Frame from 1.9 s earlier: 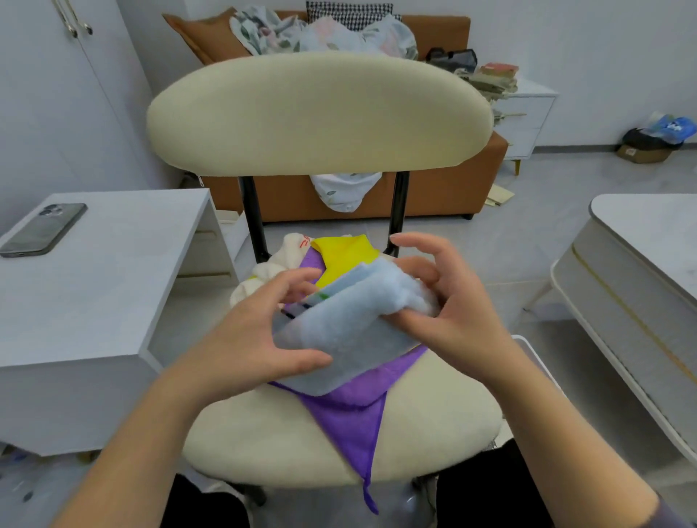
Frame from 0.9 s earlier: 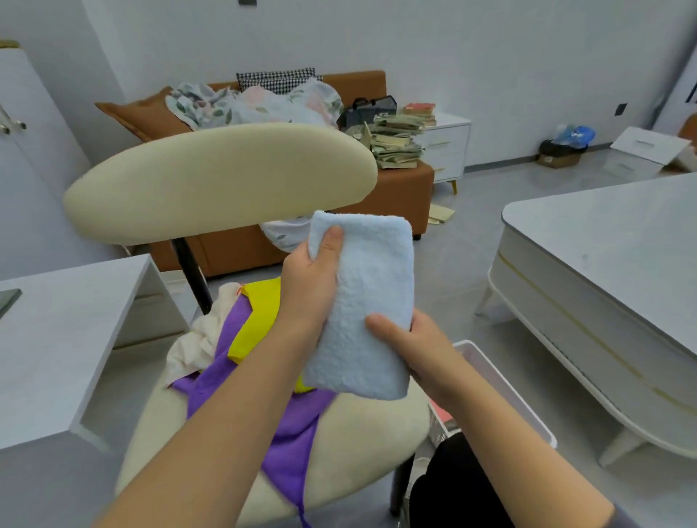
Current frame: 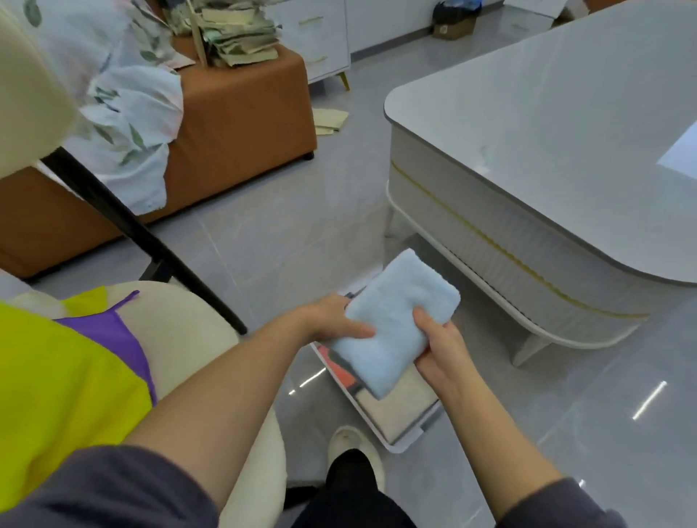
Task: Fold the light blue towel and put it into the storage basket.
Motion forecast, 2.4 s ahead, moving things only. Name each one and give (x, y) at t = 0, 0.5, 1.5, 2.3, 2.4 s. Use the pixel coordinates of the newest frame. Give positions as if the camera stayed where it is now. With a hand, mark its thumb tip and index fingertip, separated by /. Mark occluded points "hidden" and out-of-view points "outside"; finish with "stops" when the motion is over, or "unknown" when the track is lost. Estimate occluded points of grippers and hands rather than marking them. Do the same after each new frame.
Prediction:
light blue towel: (394, 321) (397, 377) (399, 384) (395, 392) (395, 392)
left hand: (375, 331)/(368, 322) (374, 366)/(367, 356) (373, 393)/(376, 384) (366, 386)/(368, 369) (359, 369)/(363, 349)
right hand: (412, 311)/(410, 300) (408, 368)/(412, 366) (421, 375)/(413, 362) (411, 370)/(401, 341) (408, 360)/(397, 328)

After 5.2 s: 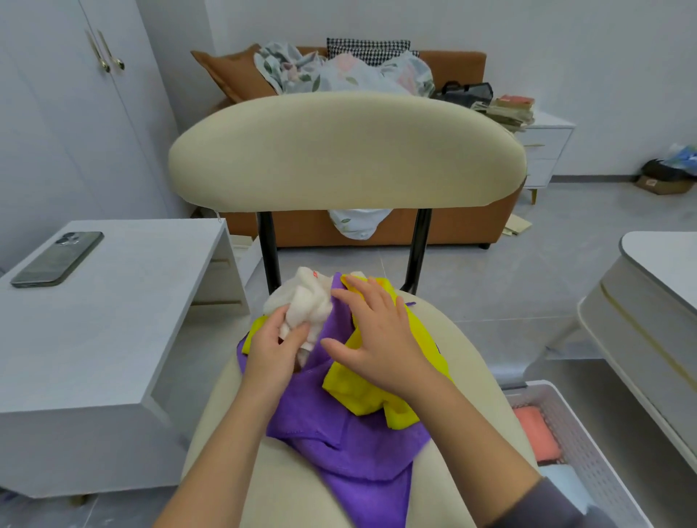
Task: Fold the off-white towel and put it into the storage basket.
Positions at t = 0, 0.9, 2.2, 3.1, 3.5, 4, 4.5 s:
off-white towel with red print: (302, 307) (299, 245) (475, 215) (396, 326) (373, 341) (374, 339) (391, 342)
yellow cloth: (376, 376) (411, 383) (372, 380) (327, 321) (308, 307) stops
purple cloth: (332, 427) (332, 427) (354, 463) (338, 436) stops
left hand: (312, 321)/(311, 306) (315, 360)/(307, 310) (370, 356)/(357, 327) (335, 339)/(317, 291) (313, 314)/(323, 311) (343, 327)/(334, 324) (353, 340)/(350, 333)
right hand: (324, 341)/(329, 289) (334, 199)/(322, 218) (502, 178)/(534, 116) (393, 295)/(398, 265) (397, 314)/(388, 307) (372, 360)/(357, 326) (427, 314)/(430, 285)

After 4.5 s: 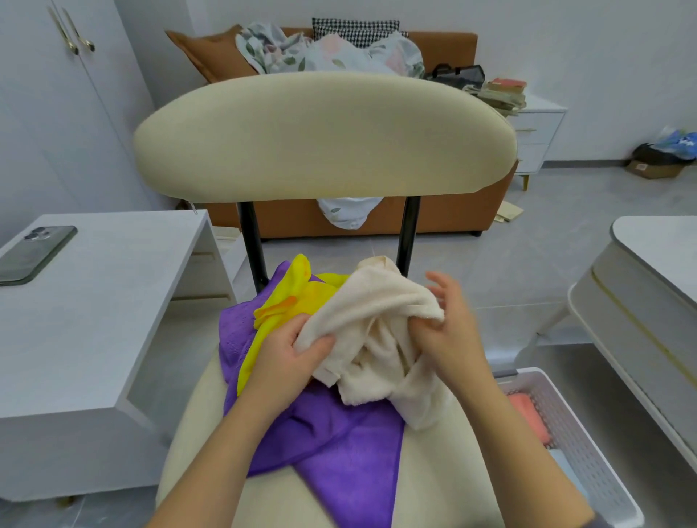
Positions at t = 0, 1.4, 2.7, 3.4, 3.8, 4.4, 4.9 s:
off-white towel with red print: (376, 337) (405, 316) outside hidden outside (347, 217) (350, 379)
left hand: (336, 336)/(333, 328) (404, 210)/(389, 218) unknown
right hand: (414, 307)/(417, 277) (495, 160)/(474, 190) unknown

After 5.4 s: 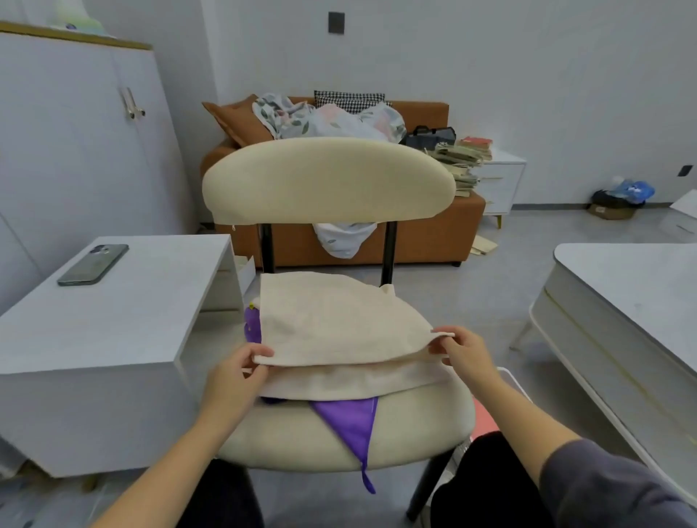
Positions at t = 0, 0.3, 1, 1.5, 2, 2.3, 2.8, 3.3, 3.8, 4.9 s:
off-white towel with red print: (340, 332) (342, 336) (334, 322) (336, 324) (338, 324) (345, 295) (351, 217) (346, 235) (346, 241) (368, 258)
left hand: (266, 366)/(274, 356) (274, 402)/(280, 356) (269, 362)/(271, 350) (269, 364)/(275, 354) (258, 358)/(264, 357) (256, 272)/(253, 279) (235, 103)/(231, 112) (216, 64)/(217, 67) (229, 106)/(217, 124) (257, 163)/(246, 166)
right hand: (446, 344)/(430, 336) (438, 382)/(420, 349) (438, 359)/(433, 347) (443, 366)/(434, 355) (446, 359)/(443, 356) (447, 290)/(446, 290) (463, 151)/(466, 155) (486, 106)/(476, 112) (497, 113)/(486, 122) (494, 132)/(496, 142)

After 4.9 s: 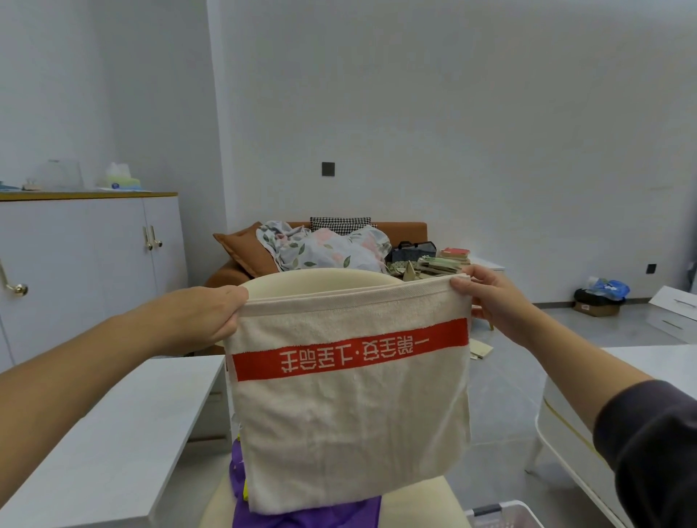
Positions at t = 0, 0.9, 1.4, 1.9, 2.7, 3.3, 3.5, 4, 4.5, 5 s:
off-white towel with red print: (351, 394) (350, 400) (330, 344) (330, 400) (336, 431) (330, 464) (332, 468) (332, 473) (328, 478) (336, 478)
left hand: (255, 313)/(245, 315) (252, 305)/(246, 310) (219, 240)/(228, 249) (213, 264)/(220, 277) (244, 307)/(243, 313) (247, 403)/(249, 400) (241, 449)/(242, 442) outside/(222, 526) outside (294, 437)/(297, 425)
right hand: (447, 279)/(451, 286) (446, 276)/(450, 285) (451, 256)/(445, 264) (445, 258)/(442, 268) (424, 305)/(426, 310) (421, 399)/(420, 397) (440, 429)/(435, 426) (448, 492)/(445, 488) (459, 516)/(445, 510) (424, 473)/(419, 454)

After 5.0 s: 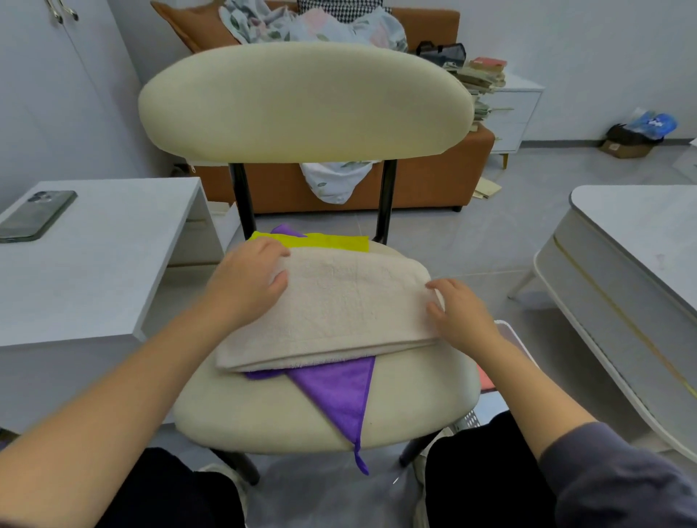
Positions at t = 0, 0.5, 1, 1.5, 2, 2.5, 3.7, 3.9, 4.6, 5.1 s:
off-white towel with red print: (335, 305) (336, 314) (330, 311) (331, 307) (333, 304) (350, 340) (335, 344) (331, 344) (336, 337) (339, 336)
left hand: (284, 265)/(288, 252) (334, 266)/(323, 255) (255, 281)/(251, 274) (222, 269)/(226, 282) (203, 263)/(210, 284) (278, 335)/(265, 338) (290, 345)/(291, 356) (288, 359)/(285, 361) (284, 369)/(303, 358) (273, 367)/(301, 357)
right hand: (432, 302)/(427, 284) (390, 278)/(392, 257) (400, 270)/(397, 265) (422, 262)/(419, 270) (443, 234)/(435, 255) (422, 243)/(417, 254) (330, 272)/(343, 248) (337, 310)/(342, 276) (320, 434)/(326, 359) (350, 394)/(380, 342)

